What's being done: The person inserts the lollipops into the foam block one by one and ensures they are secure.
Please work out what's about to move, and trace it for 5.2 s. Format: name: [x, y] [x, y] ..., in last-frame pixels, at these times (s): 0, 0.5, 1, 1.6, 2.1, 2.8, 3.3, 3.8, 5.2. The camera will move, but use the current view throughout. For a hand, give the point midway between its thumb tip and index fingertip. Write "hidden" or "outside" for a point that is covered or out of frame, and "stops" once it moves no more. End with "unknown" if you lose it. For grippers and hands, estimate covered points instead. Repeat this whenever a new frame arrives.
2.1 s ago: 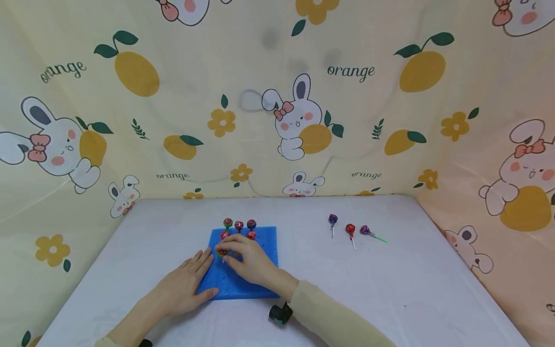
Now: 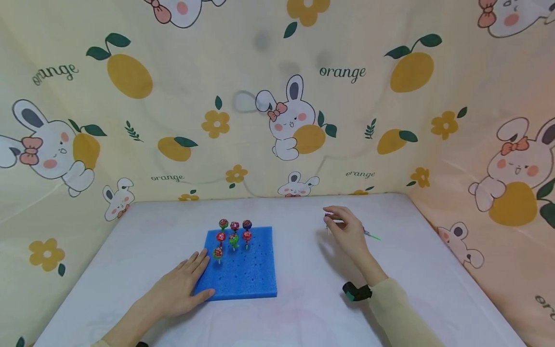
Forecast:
purple-pink lollipop with green stick: [360, 229] [360, 229] [360, 229] [359, 226] [360, 225] [354, 222] [340, 221] [322, 221] [257, 240]
right hand: [329, 213] [353, 215] [361, 222] [361, 227] [362, 226] [357, 223] [342, 222] [323, 223] [258, 240]

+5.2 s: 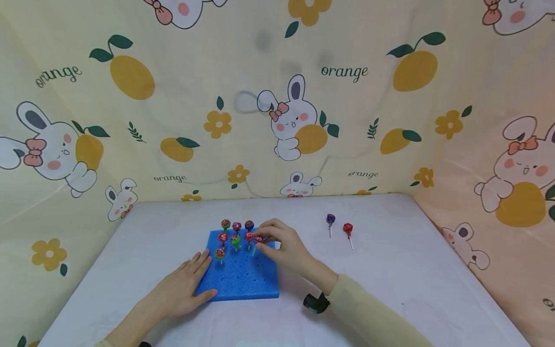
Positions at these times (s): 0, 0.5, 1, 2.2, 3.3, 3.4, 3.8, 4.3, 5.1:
purple-pink lollipop with green stick: [258, 241] [243, 248] [239, 249] [234, 251] stops
right hand: [259, 241] [245, 248] [241, 251] [238, 250] [247, 250] [251, 247] [274, 238] [305, 228] [341, 221]

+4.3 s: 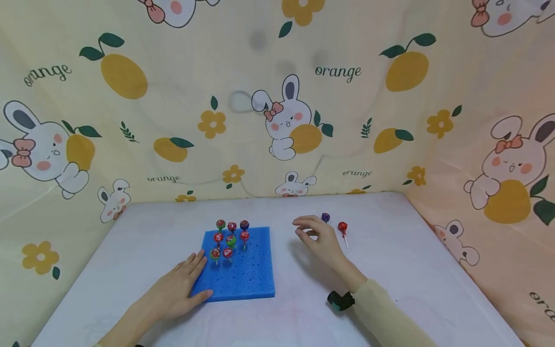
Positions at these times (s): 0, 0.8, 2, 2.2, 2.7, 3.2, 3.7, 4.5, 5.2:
red lollipop with white stick: [343, 228] hidden [343, 227] [344, 225] [347, 221] [338, 221] [323, 222] [293, 231] [266, 238]
right hand: [300, 227] [335, 219] [346, 223] [348, 222] [350, 220] [341, 218] [328, 220] [296, 230] [268, 237]

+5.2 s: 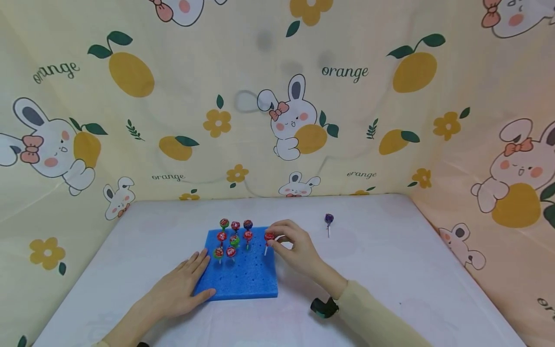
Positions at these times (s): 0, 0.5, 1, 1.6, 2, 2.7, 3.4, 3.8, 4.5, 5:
red lollipop with white stick: [270, 238] [254, 242] [250, 247] [247, 248] [245, 251] stops
right hand: [272, 237] [257, 242] [252, 247] [250, 249] [247, 252] [247, 253] [276, 242] [302, 234] [331, 222] [336, 216]

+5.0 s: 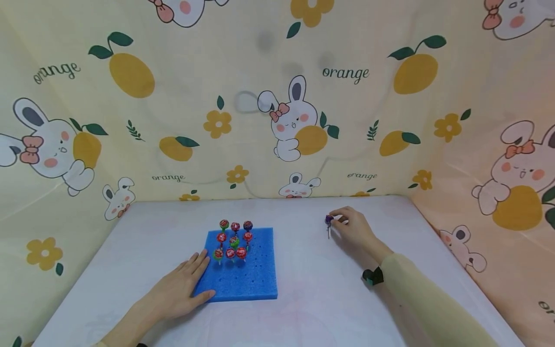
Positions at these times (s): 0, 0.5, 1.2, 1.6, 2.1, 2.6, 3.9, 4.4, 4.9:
dark purple lollipop with white stick: [329, 221] [329, 220] [329, 219] [330, 217] [326, 220] [312, 229] [275, 245] [257, 252] [240, 259]
right hand: [336, 218] [334, 216] [333, 217] [334, 217] [329, 218] [315, 226] [278, 242] [260, 251] [243, 262]

